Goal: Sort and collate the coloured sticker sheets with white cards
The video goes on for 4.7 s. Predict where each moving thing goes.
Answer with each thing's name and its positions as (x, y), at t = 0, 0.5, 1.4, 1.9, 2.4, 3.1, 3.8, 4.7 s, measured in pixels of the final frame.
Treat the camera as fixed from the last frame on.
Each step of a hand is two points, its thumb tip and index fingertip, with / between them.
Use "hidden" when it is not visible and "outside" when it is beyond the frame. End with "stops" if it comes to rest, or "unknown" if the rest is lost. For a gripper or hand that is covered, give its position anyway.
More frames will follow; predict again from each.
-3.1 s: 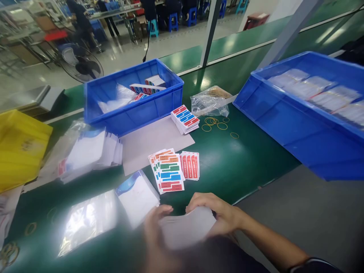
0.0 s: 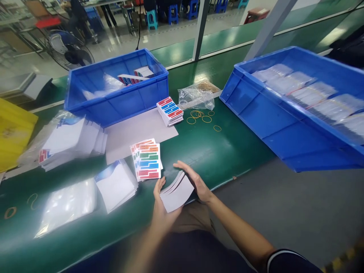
thick stack of red sticker sheets: (177, 193) (171, 195) (178, 193) (193, 185) (180, 167) (190, 164) (190, 162) (192, 161)
left hand: (181, 201)/(160, 180) (180, 202)/(162, 181) (181, 201)/(169, 190) (186, 197)/(174, 183) (184, 177)/(167, 164) (198, 193)/(195, 173) (197, 194)/(192, 169) (199, 169)/(179, 149)
right hand: (197, 179)/(178, 163) (175, 228)/(164, 185) (192, 174)/(179, 180) (221, 164)/(188, 167) (192, 152)/(179, 148) (182, 160)/(188, 154) (178, 161)/(185, 155) (175, 143)/(186, 147)

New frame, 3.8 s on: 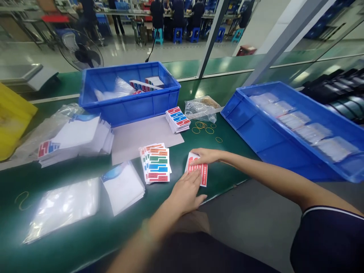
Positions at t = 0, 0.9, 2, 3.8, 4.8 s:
thick stack of red sticker sheets: (197, 169) (198, 168) (206, 164) (227, 158) (185, 154)
left hand: (206, 200)/(201, 176) (205, 176)/(187, 156) (207, 171)/(199, 160) (214, 200)/(196, 172) (143, 201)/(140, 188)
right hand: (189, 167)/(193, 163) (184, 151)/(192, 155) (228, 155)/(212, 153) (234, 124)/(212, 143) (159, 188)/(151, 168)

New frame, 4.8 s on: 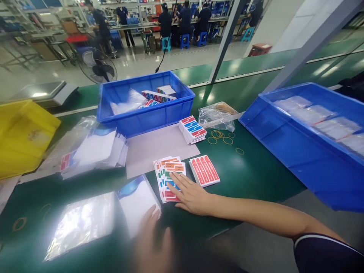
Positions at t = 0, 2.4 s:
left hand: (162, 226)/(158, 211) (112, 227)/(109, 216)
right hand: (176, 208)/(167, 185) (142, 232)/(136, 198)

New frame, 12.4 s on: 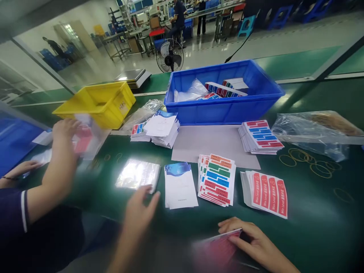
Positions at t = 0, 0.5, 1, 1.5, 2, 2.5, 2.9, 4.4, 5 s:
white card with sticker sheets set: (217, 249) (224, 235) (214, 208) (194, 194) (196, 188) (197, 191) (203, 198) hidden (165, 192)
clear plastic sleeve: hidden (139, 175) (138, 175) (181, 180) (181, 180) (181, 181) (175, 188) (172, 178) (162, 183)
left hand: (158, 195)/(154, 189) (143, 185)/(145, 189) (151, 180)/(145, 189) (205, 211)/(205, 214) unknown
right hand: (230, 236)/(225, 236) (234, 234)/(227, 232) (231, 212)/(235, 189) (200, 206)/(192, 203) (200, 199)/(196, 202) (202, 200)/(200, 204) (213, 198)/(208, 202) unknown

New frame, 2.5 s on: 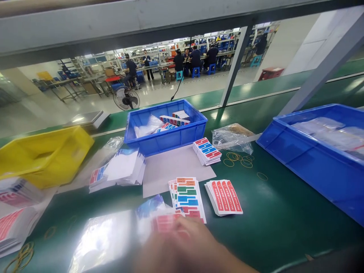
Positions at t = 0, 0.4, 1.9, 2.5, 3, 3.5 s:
white card with sticker sheets set: (169, 224) (175, 230) hidden (128, 247) (129, 241) (162, 240)
clear plastic sleeve: (151, 220) (147, 232) (144, 221) (126, 235) (126, 230) (152, 240)
left hand: (170, 241)/(171, 253) (134, 244)/(133, 260) (171, 231)/(169, 231) (123, 234)/(126, 252) (119, 236)/(120, 256) (145, 239)/(138, 226)
right hand: (175, 232)/(174, 238) (182, 225)/(180, 232) unknown

